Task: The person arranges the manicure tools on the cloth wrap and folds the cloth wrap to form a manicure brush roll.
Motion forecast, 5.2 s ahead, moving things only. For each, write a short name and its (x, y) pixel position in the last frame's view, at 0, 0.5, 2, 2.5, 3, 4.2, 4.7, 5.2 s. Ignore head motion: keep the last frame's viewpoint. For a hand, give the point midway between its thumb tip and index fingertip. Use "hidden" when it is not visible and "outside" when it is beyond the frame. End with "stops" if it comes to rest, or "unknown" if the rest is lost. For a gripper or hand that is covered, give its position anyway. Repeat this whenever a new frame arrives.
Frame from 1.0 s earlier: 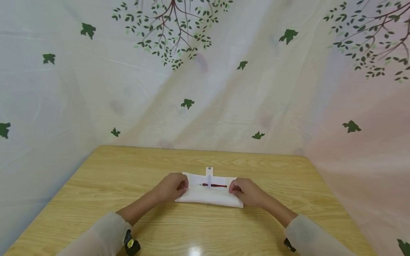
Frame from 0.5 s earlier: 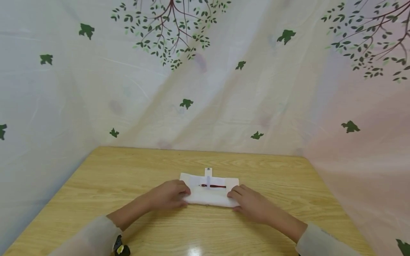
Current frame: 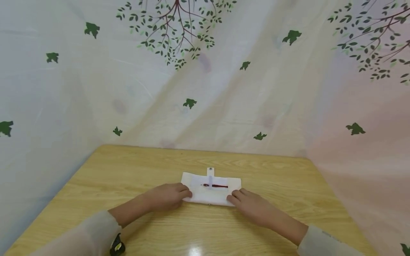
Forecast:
white cloth wrap with snap tab: (211, 191) (210, 190) (211, 181) (212, 188) stops
left hand: (187, 198) (187, 196) (188, 173) (189, 180) (206, 188) stops
right hand: (234, 202) (234, 200) (235, 178) (235, 185) (235, 184) (211, 171) (211, 173) (212, 178)

